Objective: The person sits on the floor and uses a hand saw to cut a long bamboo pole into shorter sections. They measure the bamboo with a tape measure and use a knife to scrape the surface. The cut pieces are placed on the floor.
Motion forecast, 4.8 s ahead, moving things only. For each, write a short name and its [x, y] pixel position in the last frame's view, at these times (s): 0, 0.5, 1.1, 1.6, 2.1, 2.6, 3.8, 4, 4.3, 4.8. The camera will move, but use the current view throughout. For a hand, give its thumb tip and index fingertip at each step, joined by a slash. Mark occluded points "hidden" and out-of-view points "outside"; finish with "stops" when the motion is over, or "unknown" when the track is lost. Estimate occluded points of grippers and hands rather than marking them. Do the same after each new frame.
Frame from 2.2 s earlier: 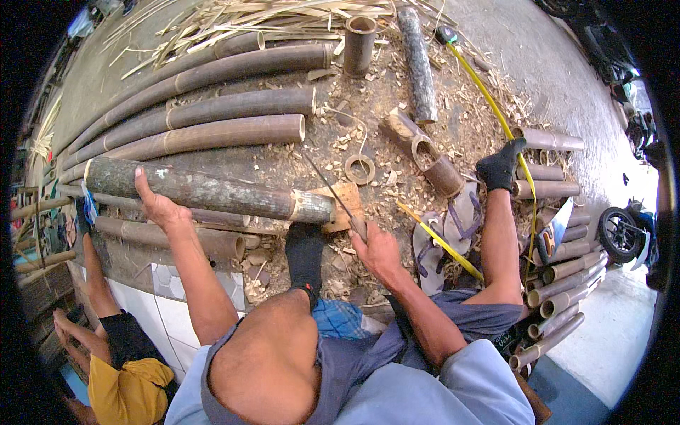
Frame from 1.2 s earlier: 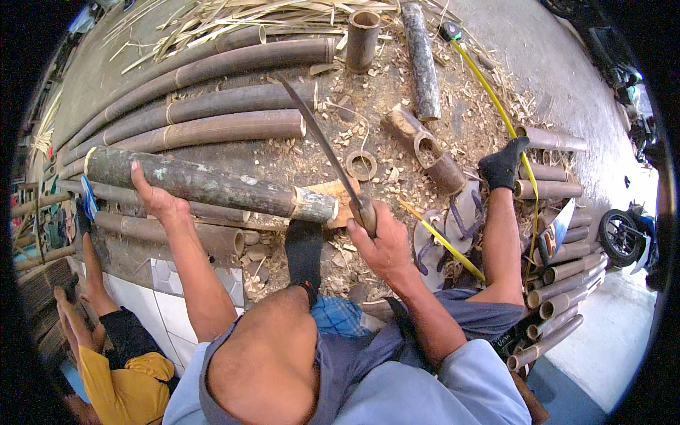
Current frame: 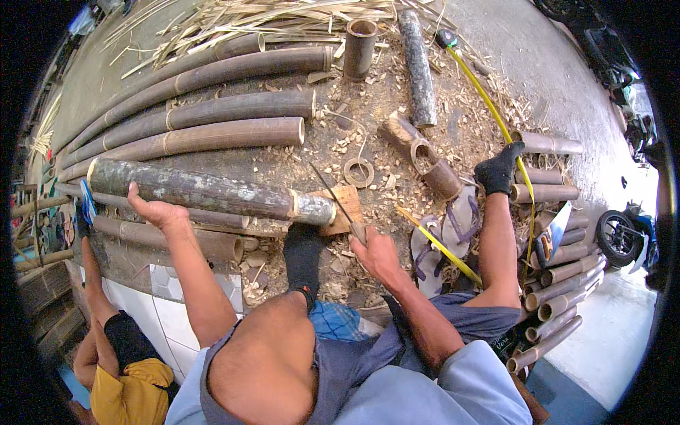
large wooden-handled knife: [340, 204] [325, 182] [344, 211] [337, 203] [345, 208] [338, 201] [348, 168] [336, 196] [339, 200] [339, 204]
left hand: [131, 176]/[139, 164] [140, 161]/[143, 159] [143, 162]/[150, 164] [139, 169]/[145, 160] [135, 163]/[143, 158] [136, 166]/[144, 158] [135, 163]/[139, 157] [137, 164]/[141, 158] [137, 165]/[142, 159] [133, 170]/[143, 163]
right hand: [351, 239]/[365, 231] [342, 235]/[358, 217] [345, 233]/[362, 223] [347, 238]/[360, 234] [342, 232]/[357, 218] [347, 236]/[361, 224] [348, 234]/[361, 218] [347, 235]/[361, 218] [346, 234]/[361, 224] [347, 235]/[359, 226]

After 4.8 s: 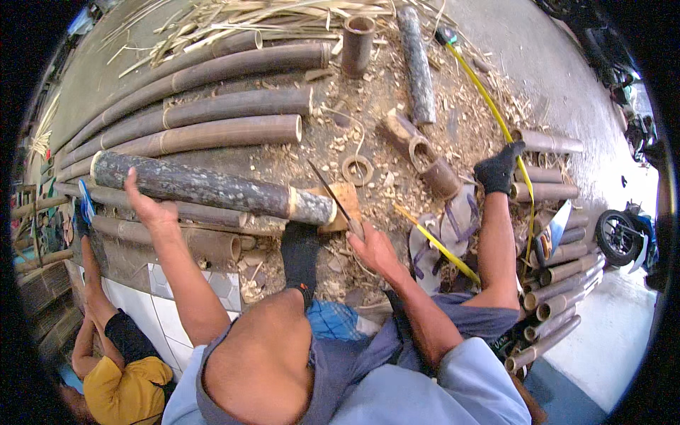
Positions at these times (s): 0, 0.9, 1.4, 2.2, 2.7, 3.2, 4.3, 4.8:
long mottled dark bamboo pole: [210, 189] [205, 188] [206, 187] [204, 192] [206, 195] [213, 175] [180, 250] [178, 254]
large wooden-handled knife: [337, 202] [338, 199] [336, 198] [328, 198] [345, 177] [345, 203] [505, 318] [554, 318]
left hand: [130, 169]/[140, 162] [126, 169]/[133, 161] [120, 177]/[134, 159] [114, 183]/[134, 159] [114, 188]/[135, 159] [222, 169]/[225, 165] [203, 245]/[177, 248] [207, 249]/[184, 251]
right hand: [345, 233]/[357, 224] [344, 233]/[358, 221] [345, 234]/[358, 223] [341, 235]/[357, 226] [350, 230]/[360, 221] [357, 233]/[365, 241] [471, 341]/[462, 329] [536, 318]/[539, 314]

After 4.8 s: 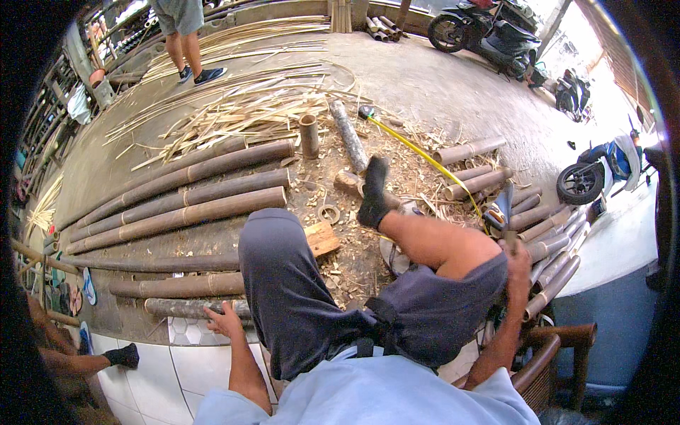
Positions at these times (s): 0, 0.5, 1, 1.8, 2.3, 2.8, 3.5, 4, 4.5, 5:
long mottled dark bamboo pole: [197, 308] [175, 309] [175, 309] [175, 309] [175, 309] [175, 309] hidden hidden hidden hidden
short mottled dark bamboo pole: [348, 136] [348, 136] [348, 136] [346, 145] [346, 197] [334, 199] [343, 196] stops
large wooden-handled knife: [507, 228] [417, 251] stops
notched brown bamboo support: [356, 186] [356, 186] [371, 189] [364, 191] [367, 200] stops
left hand: [223, 301]/[202, 307] [216, 264]/[201, 260] [332, 180]/[322, 168] [338, 171]/[327, 160] [307, 222]/[309, 195] [374, 199]/[363, 176] [379, 194]/[372, 176] [377, 199]/[374, 176] [339, 210]/[333, 186] [326, 208]/[329, 184]
right hand: [501, 246]/[506, 247] [408, 303]/[418, 300] [388, 218]/[400, 204] [368, 224]/[385, 209] [414, 183]/[422, 182] [381, 242]/[386, 230] [398, 266]/[403, 260] [420, 269]/[426, 265] [452, 191]/[463, 187] [375, 256]/[379, 248]

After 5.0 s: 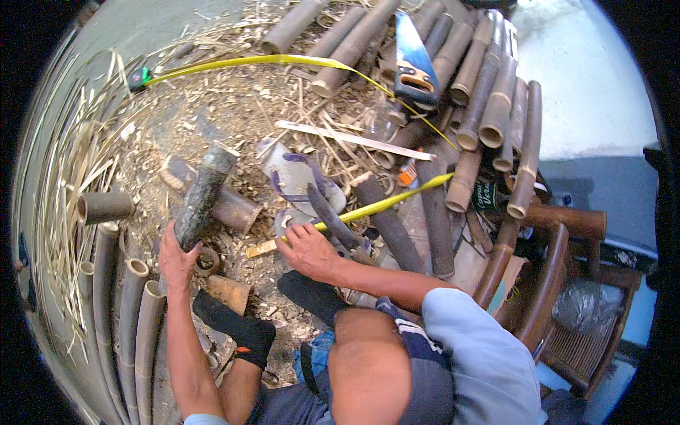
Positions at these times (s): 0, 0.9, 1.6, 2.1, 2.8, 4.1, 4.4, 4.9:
short mottled dark bamboo pole: [200, 202] [186, 217] [198, 222] [203, 210] [207, 223] [199, 230] stops
large wooden-handled knife: [340, 228] [340, 228] [340, 228] [340, 228] [340, 233] [312, 275] stops
yellow tape measure: [308, 61] [308, 61] [308, 61] [308, 61] [308, 61] [290, 191] [236, 199] [206, 215]
left hand: [196, 244]/[171, 220] [154, 297]/[142, 264] [176, 298]/[150, 276] [197, 285]/[187, 270] [200, 295]/[171, 273] [231, 255]/[224, 252] [192, 255]/[189, 260] [184, 267]/[176, 269]
right hand: [289, 253]/[285, 240] [426, 233]/[451, 216] [433, 257]/[452, 237] [319, 248]/[308, 222] [344, 227]/[344, 204] [283, 203]/[285, 191] [257, 175]/[247, 167] [215, 170]/[219, 162]

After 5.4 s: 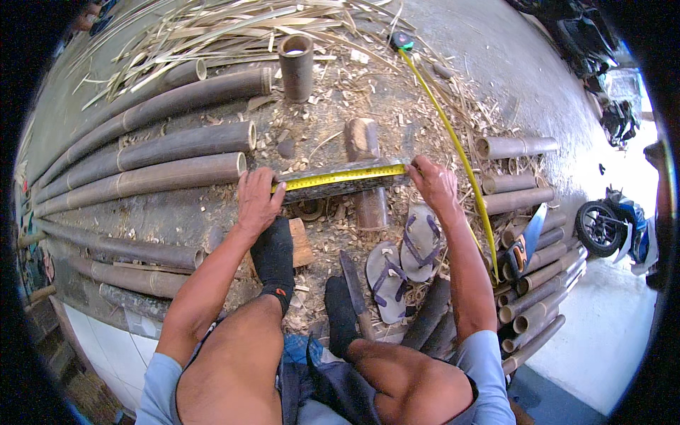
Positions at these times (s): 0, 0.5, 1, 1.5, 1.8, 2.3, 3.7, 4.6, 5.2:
short mottled dark bamboo pole: [335, 183] [335, 183] [335, 183] [335, 183] [338, 167] [320, 173] [317, 180] stops
yellow tape measure: [342, 176] [343, 175] [387, 185] [461, 180] stops
blue-bladed hand saw: [527, 240] [527, 240] [527, 240] [536, 240] [528, 239] [553, 248] [423, 255] [420, 254] [416, 244]
left hand: [282, 187]/[273, 178] [279, 185]/[270, 178] [302, 196]/[298, 169] [314, 195]/[340, 166] [363, 189]/[364, 152] [381, 184]/[381, 151] [385, 180]/[371, 163] [380, 197]/[375, 164] [380, 197]/[376, 165]
right hand: [409, 168]/[419, 168] [409, 167]/[418, 168] [454, 215]/[457, 217] [525, 256]/[526, 254] [500, 257]/[510, 243] [522, 288]/[530, 280] [409, 295]/[431, 270] [408, 295]/[428, 270] [405, 294]/[424, 269]

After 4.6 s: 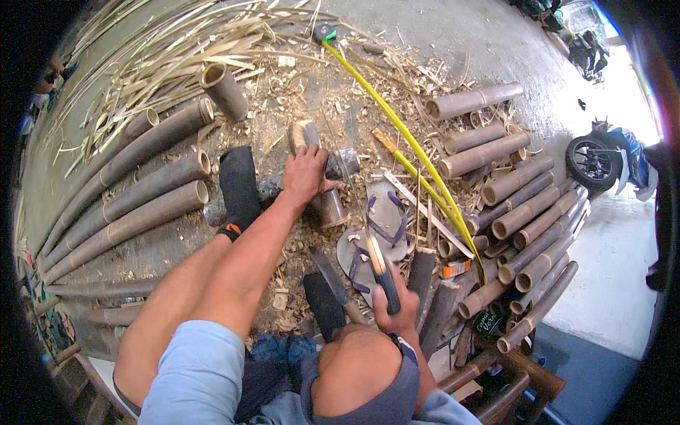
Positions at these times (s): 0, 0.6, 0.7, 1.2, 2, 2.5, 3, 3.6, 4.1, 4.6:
blue-bladed hand saw: [368, 232] [363, 223] [340, 156] [338, 153] [360, 209] [352, 186] [346, 169] [346, 168] [351, 171] [350, 183]
right hand: [371, 276]/[387, 246] [369, 276]/[383, 246] [356, 231]/[368, 204] [355, 215]/[367, 191] [369, 266]/[382, 236] [362, 247]/[375, 219] [358, 231]/[370, 205] [349, 225]/[364, 198] [347, 226]/[363, 199] [350, 236]/[365, 212]

